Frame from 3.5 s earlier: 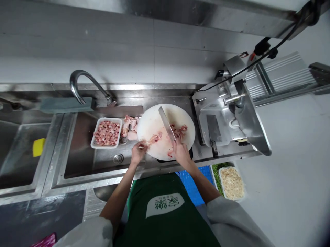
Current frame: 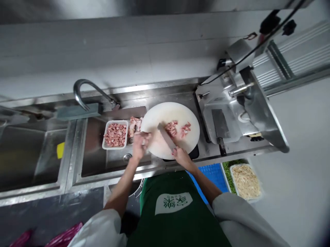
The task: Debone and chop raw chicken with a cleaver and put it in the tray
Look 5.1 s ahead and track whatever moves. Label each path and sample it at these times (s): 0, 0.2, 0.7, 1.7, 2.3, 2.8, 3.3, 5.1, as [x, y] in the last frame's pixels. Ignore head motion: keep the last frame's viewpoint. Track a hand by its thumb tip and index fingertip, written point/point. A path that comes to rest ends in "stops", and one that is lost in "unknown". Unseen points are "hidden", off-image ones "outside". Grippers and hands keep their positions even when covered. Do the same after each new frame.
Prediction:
steel cleaver: [167, 138] [169, 136] [164, 134] [154, 130] [205, 137] [212, 148] [166, 148] [158, 131]
small chunk of raw chicken: [146, 139] [156, 142] [156, 143] [156, 144] [159, 141] hidden hidden hidden
left hand: [149, 141]/[149, 139] [157, 151]/[157, 148] [146, 149]/[148, 149] [152, 148]/[151, 144] [182, 136]/[183, 135] [180, 131]/[182, 134] [141, 123]/[136, 124] [149, 147]/[149, 148]

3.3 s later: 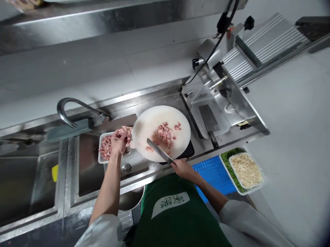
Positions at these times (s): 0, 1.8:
steel cleaver: [159, 151] [149, 135]
left hand: [128, 130]/[124, 132] [142, 152]/[143, 153]
right hand: [172, 163]/[172, 166] [159, 145]/[161, 146]

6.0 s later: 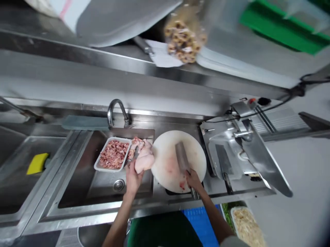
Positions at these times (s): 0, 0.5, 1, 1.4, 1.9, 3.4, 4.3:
steel cleaver: [183, 158] [192, 163] [194, 165] [180, 165] [175, 165] [183, 159] [177, 163]
raw chicken leg: [143, 162] [179, 173] [171, 175] [168, 176] hidden [168, 176] [166, 178]
left hand: [143, 168]/[138, 159] [179, 185]/[173, 191] [171, 189]/[171, 196] [168, 191]/[166, 194] unknown
right hand: [185, 170]/[184, 173] [203, 184]/[202, 182] [205, 183]/[202, 182] [190, 186]/[189, 185] [186, 182]/[187, 178] [192, 182]/[192, 181] [186, 181]/[186, 180]

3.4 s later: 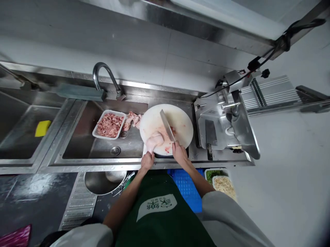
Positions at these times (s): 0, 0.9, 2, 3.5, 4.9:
steel cleaver: [167, 126] [162, 130] [162, 133] [161, 127] hidden
right hand: [173, 145]/[174, 145] [168, 144]/[169, 145] [171, 147]/[173, 148] [167, 142]/[168, 139] unknown

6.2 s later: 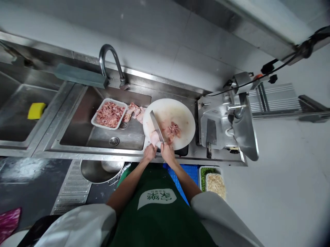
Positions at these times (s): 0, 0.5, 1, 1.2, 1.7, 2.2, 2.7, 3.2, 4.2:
steel cleaver: [157, 127] [158, 125] [160, 117] [156, 127] [164, 115] [163, 136] [153, 125] [154, 127] [161, 122]
left hand: [156, 146]/[155, 147] [155, 144]/[156, 149] [154, 144]/[156, 148] [155, 144]/[156, 149] [156, 144]/[157, 148] [156, 143]/[155, 148] [151, 142]/[153, 146] [144, 144]/[144, 147] [155, 143]/[153, 144]
right hand: [163, 144]/[163, 145] [164, 142]/[165, 142] [165, 138]/[166, 139] [164, 142]/[165, 142] [167, 139]/[169, 136] [169, 150]/[169, 149] [161, 144]/[163, 145] [161, 145]/[163, 146] [167, 140]/[167, 137]

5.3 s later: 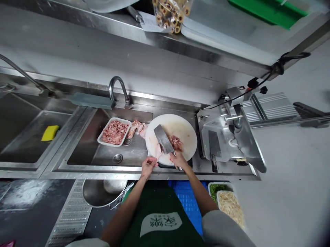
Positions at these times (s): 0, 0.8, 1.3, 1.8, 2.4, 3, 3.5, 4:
steel cleaver: [164, 140] [160, 144] [160, 142] [165, 138] [166, 141] [167, 148] [167, 148] [165, 153]
raw chicken leg: [157, 152] [157, 152] [157, 151] [158, 151] [155, 152] [151, 153] [139, 157] [108, 168]
left hand: [157, 158]/[155, 160] [157, 159]/[154, 159] [157, 158]/[155, 159] [157, 157]/[154, 159] [152, 159]/[151, 160] [148, 159]/[147, 160] [136, 163]/[136, 162] [108, 175]/[106, 176]
right hand: [170, 152]/[170, 153] [165, 159]/[165, 160] [166, 157]/[166, 155] [169, 153]/[172, 147] [171, 158]/[172, 157] [173, 162]/[173, 166] [174, 162]/[173, 165] [171, 173]/[171, 173]

